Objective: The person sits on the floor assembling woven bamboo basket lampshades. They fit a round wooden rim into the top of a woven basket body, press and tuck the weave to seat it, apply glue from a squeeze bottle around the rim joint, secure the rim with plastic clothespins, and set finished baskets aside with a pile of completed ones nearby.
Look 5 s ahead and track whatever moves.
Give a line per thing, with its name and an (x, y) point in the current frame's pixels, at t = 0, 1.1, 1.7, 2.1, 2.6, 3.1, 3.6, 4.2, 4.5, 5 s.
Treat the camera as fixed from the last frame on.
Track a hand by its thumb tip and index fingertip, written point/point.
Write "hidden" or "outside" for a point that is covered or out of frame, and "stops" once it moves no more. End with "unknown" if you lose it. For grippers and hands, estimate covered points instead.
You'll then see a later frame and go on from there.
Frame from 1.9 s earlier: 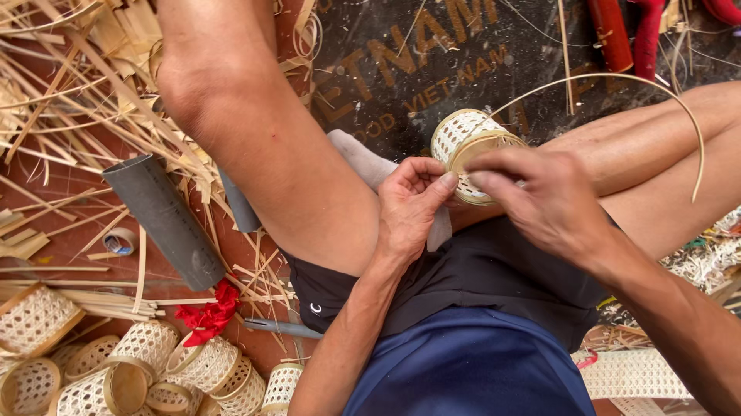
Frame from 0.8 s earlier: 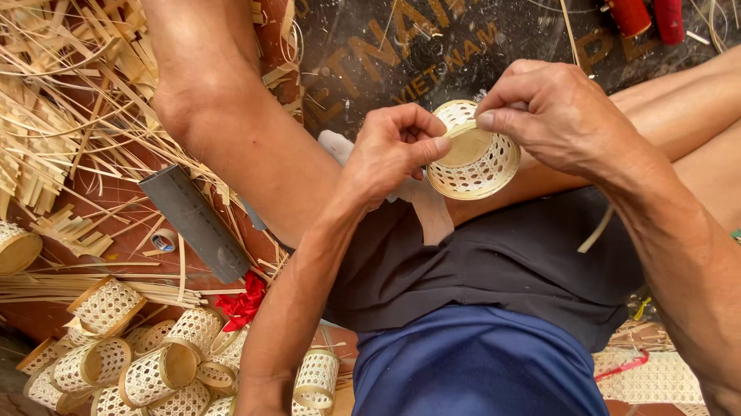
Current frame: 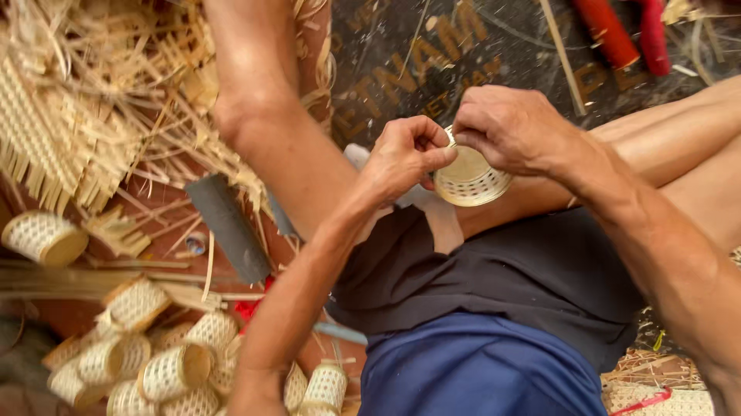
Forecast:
small woven bamboo basket: (472, 168) (473, 165) (465, 153) (464, 156) (461, 162) (465, 163) (463, 151) (473, 157) stops
long thin bamboo rim strip: (454, 139) (563, 114) (546, 78) (542, 70) (577, 69) (454, 151) (509, 77) (522, 86) (528, 86) (461, 155)
left hand: (457, 149)/(448, 147) (450, 154)/(447, 150) (450, 177)/(448, 173) (450, 183)/(448, 177) (450, 177)/(446, 172) (449, 165)/(445, 160) (441, 167)/(435, 161) (456, 188)/(451, 180) stops
right hand: (460, 140)/(465, 133) (474, 139)/(481, 133) (452, 158)/(455, 152) (449, 162)/(450, 152) (447, 127)/(450, 108) (459, 146)/(463, 135) (487, 135)/(485, 131) (462, 163)/(463, 165) (460, 166)/(461, 163) (459, 132)/(473, 124)

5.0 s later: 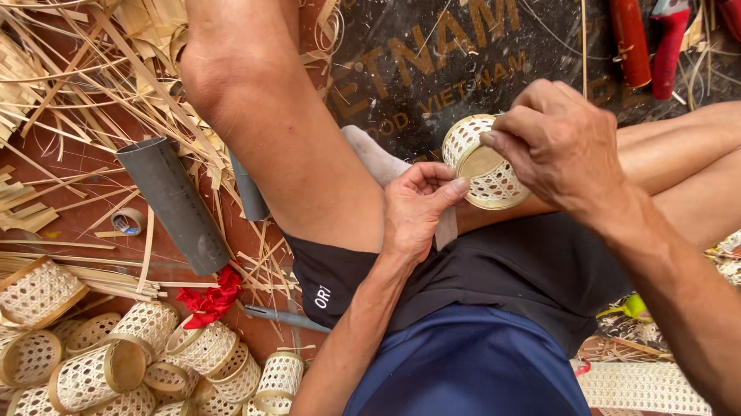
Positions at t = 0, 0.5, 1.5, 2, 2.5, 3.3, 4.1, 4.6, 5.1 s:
small woven bamboo basket: (486, 162) (482, 165) (489, 171) (494, 172) (490, 168) (492, 162) (500, 162) (503, 169) (499, 169)
long thin bamboo rim strip: (472, 155) (469, 154) (496, 144) (487, 146) (488, 140) (519, 136) (558, 143) (500, 149) (484, 155)
left hand: (462, 182)/(453, 173) (458, 167)/(455, 158) (456, 166)/(453, 163) (457, 165)/(455, 161) (459, 164)/(460, 147) (466, 159)/(461, 150) (478, 177)/(479, 169) (475, 172)/(475, 161) (466, 172)/(467, 160)
right hand: (481, 133)/(498, 126) (480, 145)/(501, 151) (519, 130)/(516, 127) (505, 144)/(516, 136) (513, 144)/(524, 144) (550, 164)/(547, 153) (488, 160)/(490, 148) (522, 149)/(532, 136) (518, 164)/(529, 153)

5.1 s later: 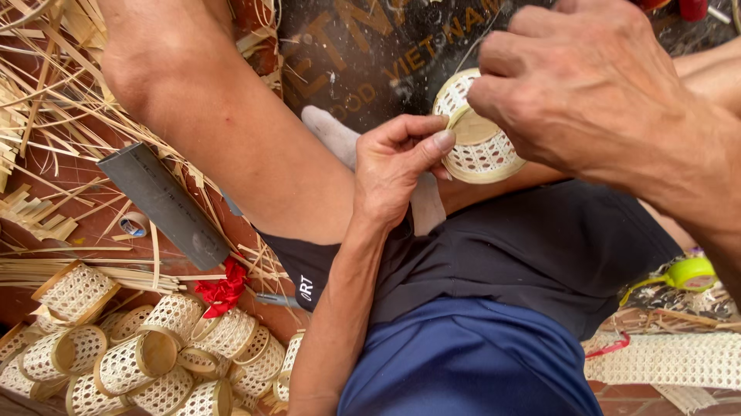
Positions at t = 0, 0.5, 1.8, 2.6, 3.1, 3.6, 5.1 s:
small woven bamboo basket: (479, 127) (483, 129) (490, 114) (504, 119) (502, 119) (504, 120) (491, 109)
long thin bamboo rim strip: (461, 113) (465, 109) (490, 97) (467, 67) (475, 102) (475, 109) hidden
left hand: (445, 136)/(449, 121) (449, 135)/(451, 119) (469, 120)/(469, 110) (472, 125)/(477, 104) (467, 121)/(465, 107) (468, 123)/(465, 109) (451, 133)/(437, 99)
right hand: (497, 120)/(507, 103) (510, 105)/(512, 87) (504, 102)/(524, 99) (455, 21)/(467, 12) (488, 92)/(484, 79) (479, 110)/(491, 98) (589, 57)/(574, 60)

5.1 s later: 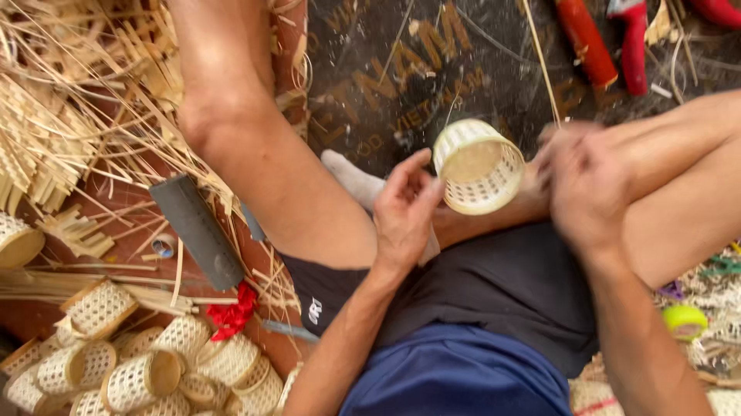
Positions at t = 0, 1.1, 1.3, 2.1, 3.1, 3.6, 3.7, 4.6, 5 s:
small woven bamboo basket: (477, 166) (462, 155) (462, 165) (462, 203) (468, 221) (466, 225) (465, 226) (448, 233) (449, 234)
left hand: (443, 184)/(432, 156) (449, 114)/(448, 106) (449, 124)/(448, 118) (436, 167)/(437, 166) (439, 215)/(444, 182) (449, 234)/(436, 201) (448, 237)/(434, 203) (433, 226)/(431, 200) (441, 226)/(426, 210)
right hand: (552, 130)/(543, 131) (476, 121)/(483, 105) (478, 127)/(481, 116) (479, 173)/(476, 162) (476, 186)/(495, 193) (484, 203)/(477, 191) (488, 206)/(482, 193) (461, 224)/(455, 209) (457, 213)/(484, 224)

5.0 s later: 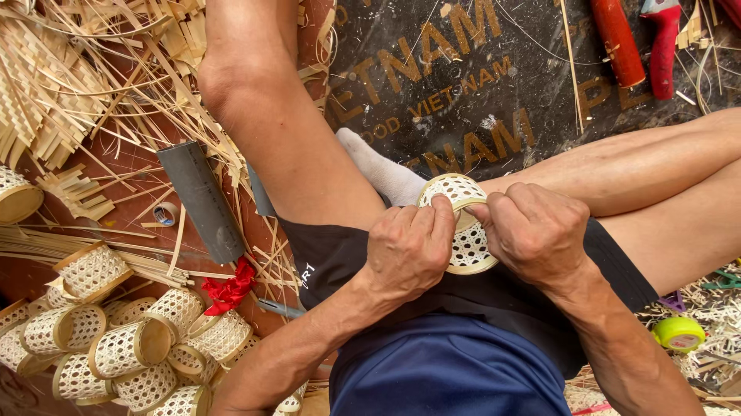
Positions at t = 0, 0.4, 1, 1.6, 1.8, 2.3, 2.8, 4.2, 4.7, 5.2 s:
small woven bamboo basket: (461, 223) (461, 228) (470, 138) (473, 145) (475, 146) (472, 153) (473, 159) (470, 153) (477, 188) (489, 180)
left hand: (453, 214)/(439, 196) (445, 222)/(442, 194) (458, 110)/(451, 93) (433, 148)/(421, 114) (441, 154)/(439, 136) (456, 155)/(448, 117) (463, 136)/(460, 130) (434, 172)/(434, 145) (464, 240)/(450, 131) (481, 235)/(486, 123)
right hand: (471, 202)/(498, 215) (474, 209)/(509, 226) (514, 124)/(506, 114) (526, 126)/(519, 117) (516, 127)/(511, 121) (499, 139)/(511, 128) (490, 133)/(513, 149) (508, 160)/(512, 139) (543, 161)/(533, 172) (637, 105)/(624, 110)

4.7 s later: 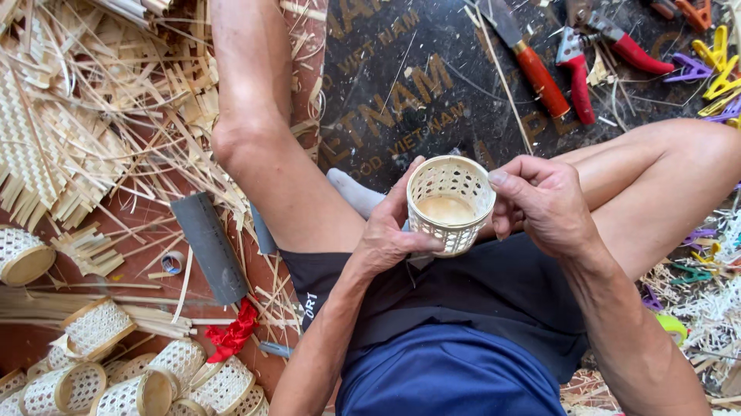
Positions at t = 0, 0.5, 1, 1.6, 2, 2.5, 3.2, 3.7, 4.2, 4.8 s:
small woven bamboo basket: (449, 205) (457, 196) (440, 175) (482, 191) (480, 215) (474, 217) (480, 231) (478, 251) (478, 260) (456, 238)
glue squeeze bottle with red cap: hidden hidden outside (708, 102) (597, 172) (569, 190) (596, 194) (621, 207) (631, 212) (658, 215)
left hand: (444, 249)/(422, 162) (455, 241)/(449, 152) (424, 178)/(418, 116) (477, 259)/(454, 140) (476, 294)/(452, 162) (473, 295)/(450, 164) (474, 309)/(451, 172) (471, 305)/(454, 188) (466, 307)/(456, 191) (457, 273)/(413, 175)
right hand: (498, 177)/(493, 187) (560, 127)/(553, 132) outside (677, 119)/(735, 59) (565, 198)/(604, 135) (538, 192)/(571, 162) (564, 208)/(600, 157) (586, 217)/(613, 166) (606, 230)/(627, 167) (618, 227)/(660, 173)

